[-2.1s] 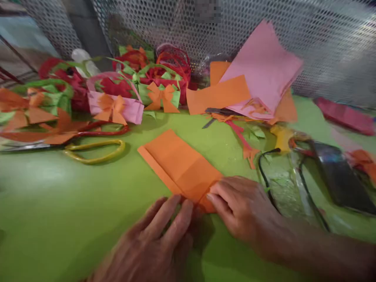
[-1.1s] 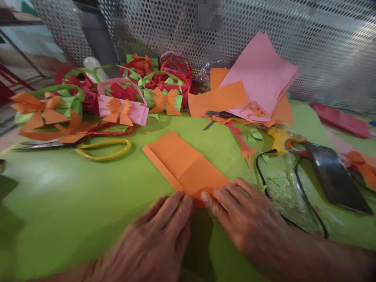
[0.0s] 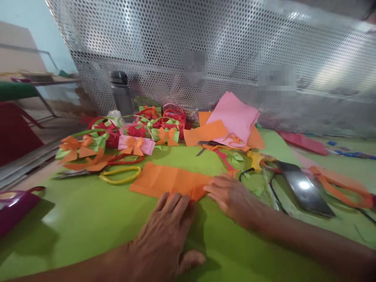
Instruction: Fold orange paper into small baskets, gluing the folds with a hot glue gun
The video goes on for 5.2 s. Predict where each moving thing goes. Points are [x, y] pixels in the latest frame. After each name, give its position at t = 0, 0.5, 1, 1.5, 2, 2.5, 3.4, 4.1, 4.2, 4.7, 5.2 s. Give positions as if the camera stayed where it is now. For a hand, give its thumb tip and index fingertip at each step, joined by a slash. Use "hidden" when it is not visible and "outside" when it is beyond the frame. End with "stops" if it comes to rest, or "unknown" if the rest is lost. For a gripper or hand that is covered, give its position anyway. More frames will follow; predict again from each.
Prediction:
creased orange paper sheet: [173, 182] [171, 182] [170, 182] [169, 182] [171, 183] [170, 181] [170, 182] [182, 177] [185, 175] stops
left hand: [212, 271]/[197, 213] [214, 267]/[200, 208] [210, 261]/[199, 212] [218, 265]/[200, 216] [208, 238]/[198, 218] [219, 270]/[200, 215] [211, 251]/[203, 213] [194, 210]/[200, 210] [195, 205]/[197, 206] [204, 202]/[192, 216] [201, 202]/[193, 215]
right hand: [211, 195]/[208, 198] [202, 192]/[204, 196] [200, 183]/[203, 186] [200, 199]/[205, 199] [212, 190]/[218, 189] [208, 184]/[208, 187] [205, 193]/[210, 192] [210, 195]/[212, 193] [210, 195]/[211, 195] stops

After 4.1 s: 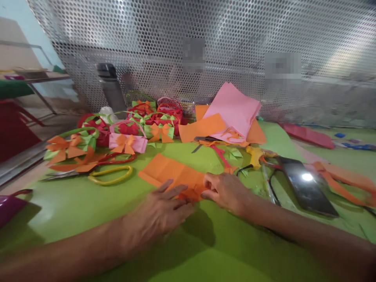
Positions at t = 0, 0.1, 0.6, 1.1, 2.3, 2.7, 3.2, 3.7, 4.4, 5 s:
creased orange paper sheet: [175, 176] [177, 175] [177, 174] [179, 175] [177, 175] [175, 175] [176, 175] [177, 175] [168, 188] [177, 176]
left hand: [185, 211]/[192, 210] [185, 206]/[189, 207] [196, 203]/[182, 219] [194, 202]/[183, 217] [197, 219]/[189, 209] [197, 229]/[190, 209] [199, 233]/[193, 206] [203, 239]/[193, 211] [202, 265]/[209, 213] [183, 216]/[190, 191]
right hand: [204, 194]/[206, 192] [204, 194]/[205, 194] [203, 192]/[207, 197] [202, 192]/[205, 196] [201, 193]/[205, 196] [198, 194]/[209, 197] [203, 180]/[210, 183] [216, 192]/[223, 195] [213, 183]/[212, 185] [199, 181]/[200, 178]

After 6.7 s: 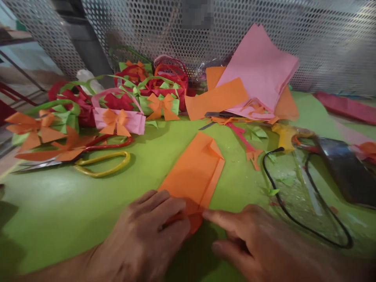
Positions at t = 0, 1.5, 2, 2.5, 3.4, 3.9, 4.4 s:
creased orange paper sheet: [192, 177] [196, 172] [196, 172] [196, 172] [189, 178] [187, 171] [187, 170]
right hand: [221, 242]/[205, 229] [223, 233]/[202, 215] [218, 234]/[199, 214] [210, 243]/[199, 213] [222, 219]/[218, 216] [206, 199]/[215, 201] [216, 199]/[218, 197]

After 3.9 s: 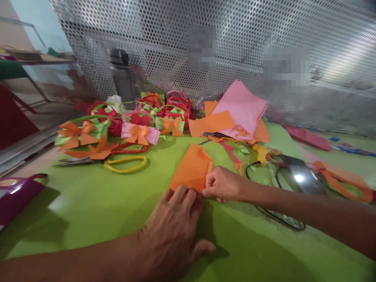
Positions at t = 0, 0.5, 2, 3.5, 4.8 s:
creased orange paper sheet: [192, 172] [192, 171] [205, 168] [200, 170] [204, 170]
left hand: [218, 250]/[202, 204] [215, 244]/[202, 204] [178, 194]/[194, 194] [175, 189]/[161, 195] [189, 179]/[179, 180]
right hand: [205, 194]/[212, 196] [213, 194]/[214, 192] [209, 198]/[196, 195] [206, 200]/[196, 193] [210, 203]/[196, 193]

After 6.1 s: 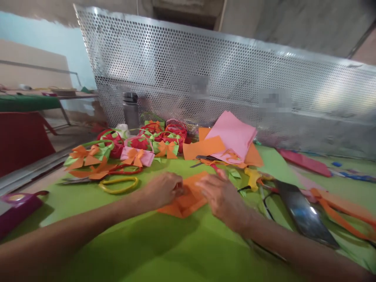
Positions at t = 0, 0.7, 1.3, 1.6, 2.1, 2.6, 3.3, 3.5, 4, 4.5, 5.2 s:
creased orange paper sheet: [189, 194] [188, 188] [180, 185] [180, 185] [180, 180] [179, 180] [184, 185] [179, 196] [180, 193] [190, 214] [195, 217]
left hand: [185, 189]/[178, 192] [168, 204]/[172, 212] [168, 200]/[167, 199] [165, 199]/[162, 204] [158, 202]/[167, 201] [160, 194]/[164, 197] [179, 210]/[178, 201] [171, 179]/[170, 166] [179, 182]/[175, 193] [181, 179]/[182, 199] [191, 197]/[189, 210]
right hand: [207, 190]/[194, 189] [217, 184]/[213, 188] [205, 194]/[204, 192] [206, 194]/[208, 195] [207, 190]/[203, 192] [207, 188]/[206, 192] [216, 177]/[207, 169] [215, 178]/[204, 169] [222, 171]/[208, 159] [187, 201]/[192, 200] [187, 203]/[189, 194]

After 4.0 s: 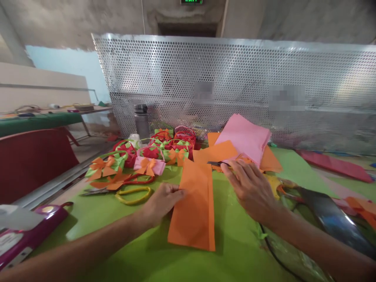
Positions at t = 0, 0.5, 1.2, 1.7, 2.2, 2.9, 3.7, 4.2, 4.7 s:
creased orange paper sheet: [194, 205] [206, 229] [212, 233] [204, 194] [204, 198] [204, 244] [186, 238] [187, 229] [195, 230]
left hand: [193, 193]/[189, 204] [195, 190]/[197, 212] [207, 210]/[205, 225] [174, 178]/[172, 183] unknown
right hand: [237, 181]/[222, 167] [202, 214]/[207, 212] [203, 217]/[204, 206] [228, 173]/[229, 177] [225, 178]/[235, 183] [218, 198]/[222, 205] [202, 231]/[191, 223] [211, 237]/[202, 230] [256, 180]/[259, 174]

